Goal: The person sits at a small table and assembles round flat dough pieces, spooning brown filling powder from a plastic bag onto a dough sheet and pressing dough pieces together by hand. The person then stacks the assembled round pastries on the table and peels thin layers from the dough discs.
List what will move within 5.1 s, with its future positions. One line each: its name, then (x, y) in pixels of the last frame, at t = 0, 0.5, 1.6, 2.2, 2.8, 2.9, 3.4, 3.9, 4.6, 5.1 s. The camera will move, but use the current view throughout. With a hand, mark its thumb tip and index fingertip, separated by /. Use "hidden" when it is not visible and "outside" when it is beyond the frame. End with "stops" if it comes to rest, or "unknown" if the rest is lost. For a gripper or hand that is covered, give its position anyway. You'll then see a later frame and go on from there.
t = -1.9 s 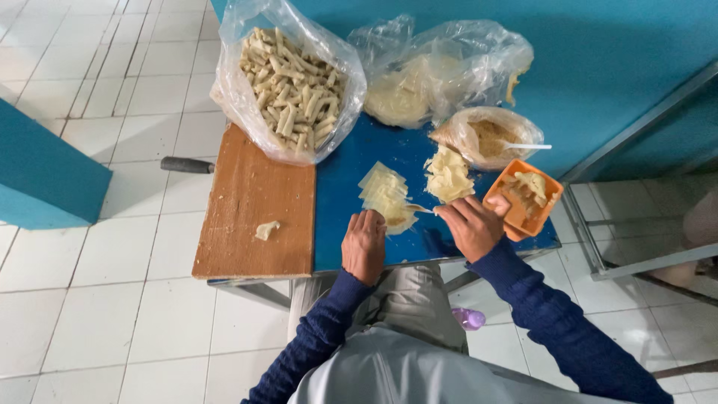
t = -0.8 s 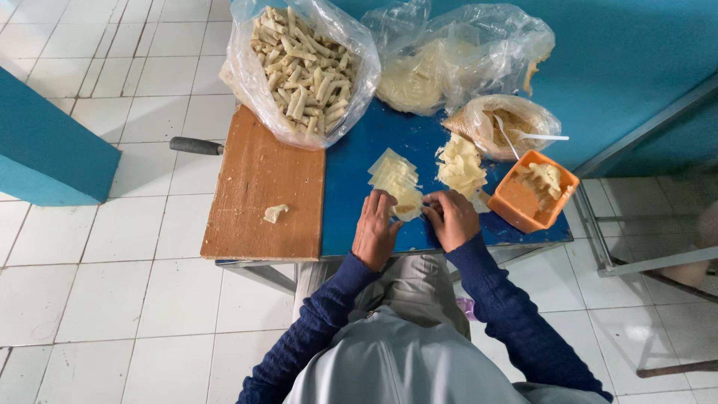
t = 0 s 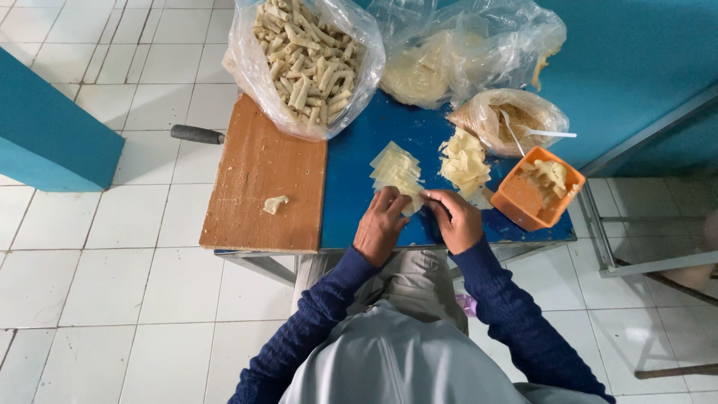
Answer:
thin pale dough wrapper: (409, 202) (407, 206) (403, 203) (403, 201) (400, 200) (401, 193) (404, 172) (412, 136) hidden hidden
left hand: (407, 223)/(410, 200) (409, 224)/(403, 197) (400, 203)/(397, 199) (398, 200)/(397, 196) (391, 210)/(391, 194) (392, 218)/(394, 197) (399, 226)/(402, 203) (404, 228)/(412, 203) (401, 228)/(411, 207) (398, 226)/(408, 207)
right hand: (431, 199)/(426, 191) (422, 211)/(418, 199) (409, 204)/(411, 194) (408, 201)/(411, 192) (416, 207)/(407, 193) (417, 203)/(402, 184) (415, 188)/(400, 165) (412, 137)/(412, 122) (518, 139)/(528, 133) (536, 125)/(535, 127)

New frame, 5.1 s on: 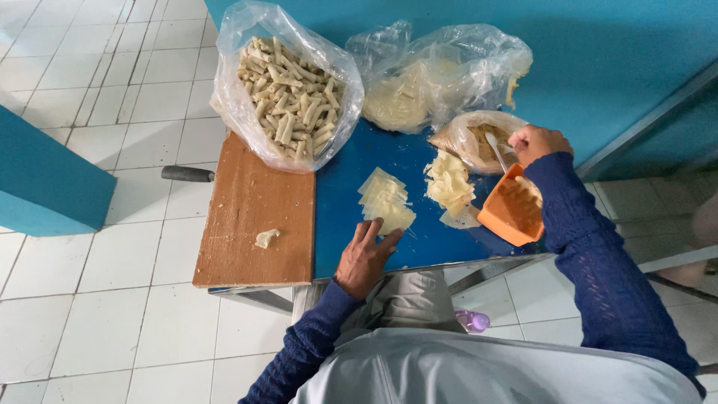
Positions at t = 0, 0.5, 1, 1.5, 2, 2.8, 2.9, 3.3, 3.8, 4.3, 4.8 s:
small white plastic spoon: (497, 150) (498, 135) (506, 155) (502, 151) (411, 210) (408, 223) (408, 224) (408, 224) (409, 224) (409, 223) (427, 188)
left hand: (392, 248)/(400, 228) (393, 249)/(401, 228) (391, 248)/(399, 228) (392, 248)/(400, 231) (383, 231)/(368, 227) (376, 228)/(370, 225) (374, 227)/(370, 225) (373, 223)/(369, 217) (377, 231)/(366, 209) (387, 224)/(375, 203) (382, 228)/(371, 206)
right hand: (516, 139)/(516, 141) (509, 140)/(506, 138) (522, 152)/(515, 156) (521, 154)/(516, 148) (426, 207)/(424, 207) (434, 227)/(423, 220) (434, 228)/(424, 221) (432, 228)/(420, 222) (432, 228)/(419, 223) (432, 224)/(420, 222) (456, 192)/(449, 192)

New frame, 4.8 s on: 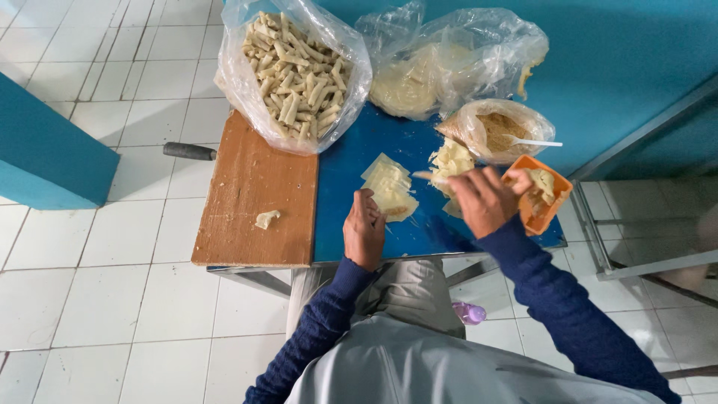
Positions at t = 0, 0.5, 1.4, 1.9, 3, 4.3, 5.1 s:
small white plastic spoon: (431, 176) (461, 163) (513, 139) stops
thin pale dough wrapper: (397, 206) (397, 205) (400, 206) (400, 207) (399, 202) (398, 199) (394, 184)
left hand: (383, 215)/(373, 193) (382, 217)/(376, 194) (390, 211)/(386, 192) (400, 227)/(390, 204) (390, 204)/(391, 203) (393, 212)/(393, 200) (392, 228)/(393, 203)
right hand: (459, 183)/(452, 182) (507, 129)/(499, 135) (419, 204)/(411, 195) (424, 208)/(409, 199) (408, 204)/(404, 197) (402, 202)/(404, 195) (415, 188)/(390, 172)

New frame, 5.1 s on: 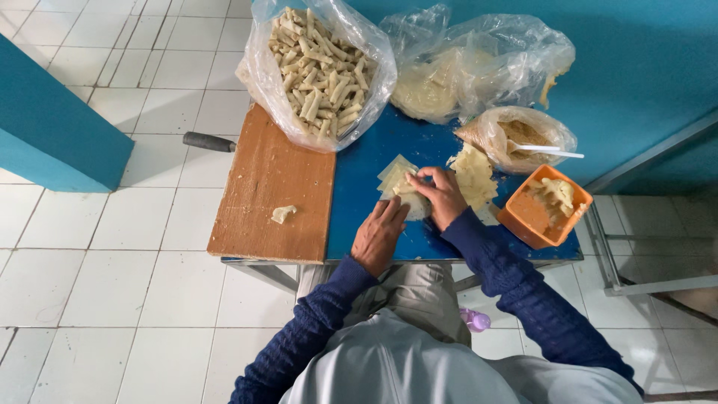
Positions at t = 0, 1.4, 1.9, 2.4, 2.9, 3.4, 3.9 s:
small white plastic spoon: (534, 148) (534, 148) (534, 148) (534, 148) (522, 147) (518, 154) (517, 152)
thin pale dough wrapper: (408, 186) (412, 195) (409, 205) (382, 172) hidden hidden hidden
left hand: (404, 230)/(407, 205) (397, 206)/(396, 184) (400, 206)/(398, 200) (376, 177)/(375, 174) (385, 164)/(379, 136) (394, 219)/(382, 199) (391, 220)/(379, 202)
right hand: (429, 192)/(405, 174) (425, 193)/(413, 186) (417, 216)/(417, 199) (424, 211)/(428, 196) (530, 150)/(534, 140) (529, 150)/(532, 153) (524, 153)/(527, 150)

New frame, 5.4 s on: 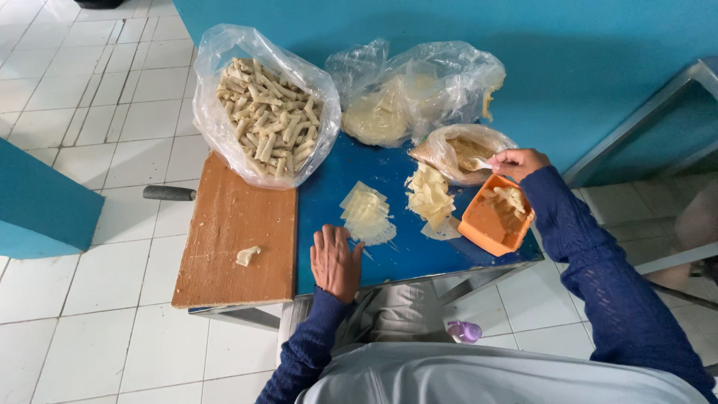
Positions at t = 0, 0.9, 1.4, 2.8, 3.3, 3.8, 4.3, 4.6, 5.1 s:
small white plastic spoon: (485, 165) (392, 220) (396, 219) (477, 168) stops
left hand: (362, 246)/(348, 238) (365, 239)/(353, 232) (363, 235)/(359, 232) (362, 236)/(353, 212) (367, 232)/(362, 207) (376, 240)/(373, 228) (370, 225)/(371, 224) (374, 229)/(371, 226) (369, 221)/(372, 219)
right hand: (493, 167)/(489, 161) (400, 221)/(400, 220) (410, 217)/(409, 218) (397, 229)/(400, 223) (395, 235)/(386, 223) (387, 221)/(387, 217) (384, 223)/(381, 219) (384, 227)/(381, 221) (380, 222)/(382, 217)

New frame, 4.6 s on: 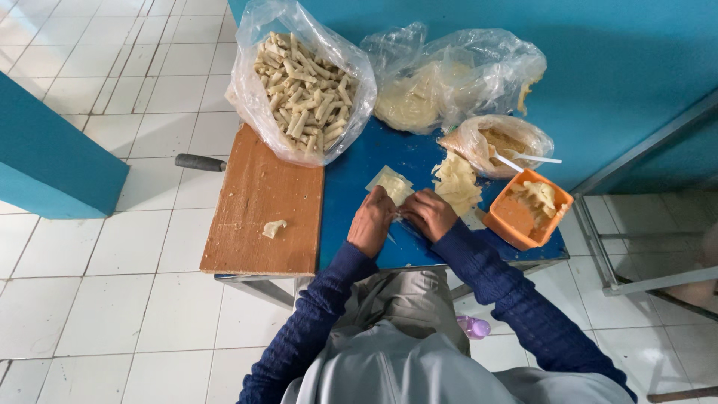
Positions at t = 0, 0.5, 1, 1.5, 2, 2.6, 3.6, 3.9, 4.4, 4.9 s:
thin pale dough wrapper: (397, 213) (397, 213) (398, 207) (395, 206) (395, 204) (394, 193) hidden hidden hidden hidden
left hand: (395, 214)/(392, 211) (391, 207)/(393, 205) (393, 214)/(396, 203) (393, 212)/(392, 200) (394, 210)/(391, 197) (390, 222)/(389, 207) (400, 239)/(405, 219) (414, 253)/(409, 213) (457, 245)/(455, 220) (452, 218)/(448, 212)
right hand: (404, 213)/(402, 208) (401, 208)/(403, 204) (403, 205)/(405, 200) (402, 204)/(404, 198) (403, 201)/(405, 195) (416, 202)/(393, 188) (446, 85)/(436, 70) (511, 146)/(516, 139) (504, 159)/(503, 151) (518, 148)/(519, 150)

